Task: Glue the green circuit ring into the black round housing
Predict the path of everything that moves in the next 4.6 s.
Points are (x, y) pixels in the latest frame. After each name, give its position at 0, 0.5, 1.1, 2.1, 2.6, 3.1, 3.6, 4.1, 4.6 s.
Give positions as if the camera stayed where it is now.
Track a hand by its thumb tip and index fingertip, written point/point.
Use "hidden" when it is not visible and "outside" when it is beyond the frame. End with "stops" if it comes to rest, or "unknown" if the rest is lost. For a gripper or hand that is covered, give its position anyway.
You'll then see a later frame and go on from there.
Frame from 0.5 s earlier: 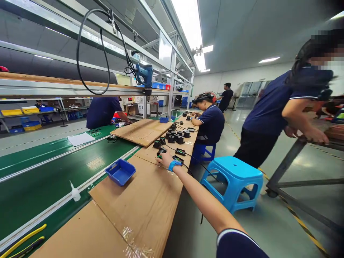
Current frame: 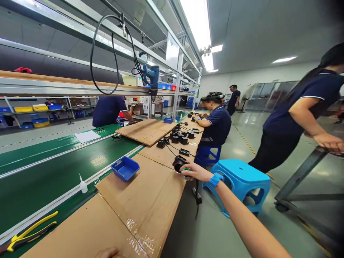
black round housing: (179, 163) (189, 149) outside outside outside outside outside outside outside
green circuit ring motor with cable and driver box: (187, 171) (214, 164) (74, 246) (68, 253) outside outside outside outside outside
right hand: (181, 171)/(180, 172) (208, 162)/(192, 159) (61, 255)/outside outside/(64, 244) outside outside outside/(60, 257) (117, 245)/(110, 245) (106, 222)/(96, 225)

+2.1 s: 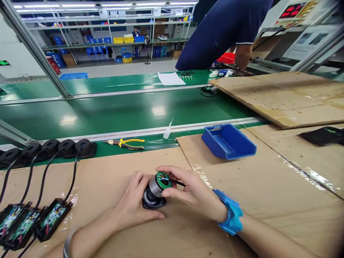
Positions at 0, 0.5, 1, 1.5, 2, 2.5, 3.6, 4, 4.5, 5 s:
black round housing: (152, 200) (148, 196) (146, 197) (146, 195) (150, 193) (147, 188) (148, 190) (141, 193) (124, 194) (126, 200)
green circuit ring motor with cable and driver box: (162, 181) (160, 189) (156, 196) (153, 193) (151, 189) (149, 185) (149, 184) (141, 187) (119, 180) (126, 193)
white glue bottle: (167, 131) (167, 131) (167, 131) (167, 131) (167, 131) (167, 131) (167, 131) (167, 131) (167, 131) (173, 144)
left hand: (163, 215)/(158, 179) (167, 214)/(158, 185) (162, 212)/(158, 187) (164, 212)/(156, 183) (160, 208)/(153, 179) (156, 199)/(153, 176) (159, 205)/(152, 177) (149, 205)/(144, 178) (125, 176)/(130, 178) (136, 210)/(132, 191)
right hand: (161, 192)/(156, 170) (157, 206)/(155, 180) (154, 215)/(151, 183) (158, 216)/(153, 177) (204, 207)/(194, 200) (193, 177)/(179, 170) (225, 235)/(216, 197) (223, 187)/(216, 162) (167, 140)/(172, 132) (174, 142)/(169, 137)

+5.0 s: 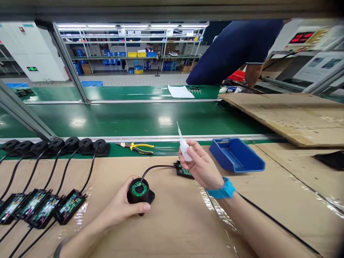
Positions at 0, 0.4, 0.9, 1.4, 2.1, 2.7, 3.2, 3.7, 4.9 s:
black round housing: (140, 194) (143, 200) (147, 205) (150, 207) (150, 207) (151, 207) (151, 207) (159, 211) (163, 213)
green circuit ring motor with cable and driver box: (140, 188) (149, 199) (154, 206) (160, 207) (161, 208) (161, 208) (161, 207) (160, 207) (163, 210)
white glue bottle: (185, 149) (181, 171) (180, 175) (181, 183) (179, 195) (179, 199) (179, 201) (200, 196) (185, 216)
left hand: (150, 203)/(144, 188) (157, 215)/(151, 188) (151, 215)/(151, 193) (155, 217)/(155, 195) (153, 216)/(155, 195) (153, 216)/(155, 196) (153, 216)/(155, 195) (172, 231)/(160, 198) (178, 239)/(163, 207)
right hand: (187, 147)/(181, 143) (187, 164)/(177, 165) (182, 168)/(175, 169) (179, 186)/(175, 175) (174, 206)/(170, 189) (175, 212)/(170, 194) (175, 215)/(169, 195) (200, 206)/(196, 188) (181, 225)/(176, 209)

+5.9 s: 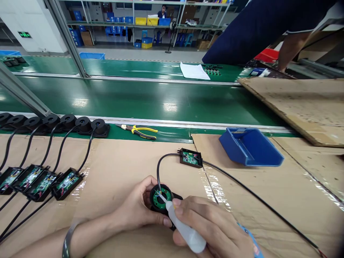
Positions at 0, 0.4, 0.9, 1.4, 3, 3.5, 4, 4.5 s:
black round housing: (162, 201) (160, 202) (160, 201) (147, 180) hidden hidden (146, 176) (143, 178)
green circuit ring motor with cable and driver box: (162, 198) (161, 199) (160, 198) (148, 178) hidden hidden (144, 172) (144, 175)
white glue bottle: (187, 229) (186, 230) (190, 228) (210, 135) (180, 120) stops
left hand: (175, 229)/(161, 194) (175, 229)/(160, 194) (174, 232)/(160, 194) (153, 188)/(148, 170) unknown
right hand: (181, 227)/(172, 212) (180, 228)/(172, 213) (186, 240)/(180, 214) (208, 134)/(215, 129) (253, 128)/(273, 107) unknown

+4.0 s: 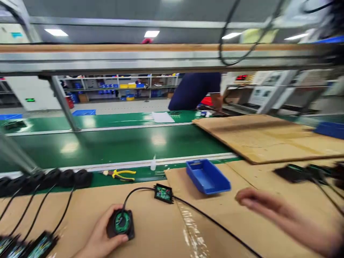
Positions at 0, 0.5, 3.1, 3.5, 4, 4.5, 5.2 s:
green circuit ring motor with cable and driver box: (122, 221) (122, 225) (123, 217) (121, 221) (112, 222) (112, 222) (124, 219)
black slotted round cap: hidden hidden (127, 199) (124, 205) (118, 201) (120, 217) (120, 213)
left hand: (125, 235)/(122, 209) (127, 240)/(126, 213) (113, 200)/(115, 189) (124, 201)/(126, 201) (115, 200)/(117, 202) (121, 230)/(123, 207) (119, 227)/(125, 216)
right hand: (247, 201)/(239, 201) (167, 201)/(160, 186) (167, 167)/(167, 171) (146, 209)/(143, 208) (125, 237)/(125, 203) (122, 230)/(122, 202) (138, 216)/(138, 220)

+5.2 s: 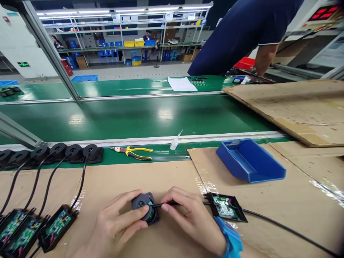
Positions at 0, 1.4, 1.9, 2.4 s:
green circuit ring motor with cable and driver box: (147, 210) (156, 202) (150, 204) (149, 206)
left hand: (142, 219)/(149, 208) (150, 217)/(153, 214) (145, 213)/(153, 209) (151, 195)/(151, 201)
right hand: (164, 205)/(164, 210) (168, 199)/(162, 200) (154, 212)/(148, 200) (150, 205)/(140, 201)

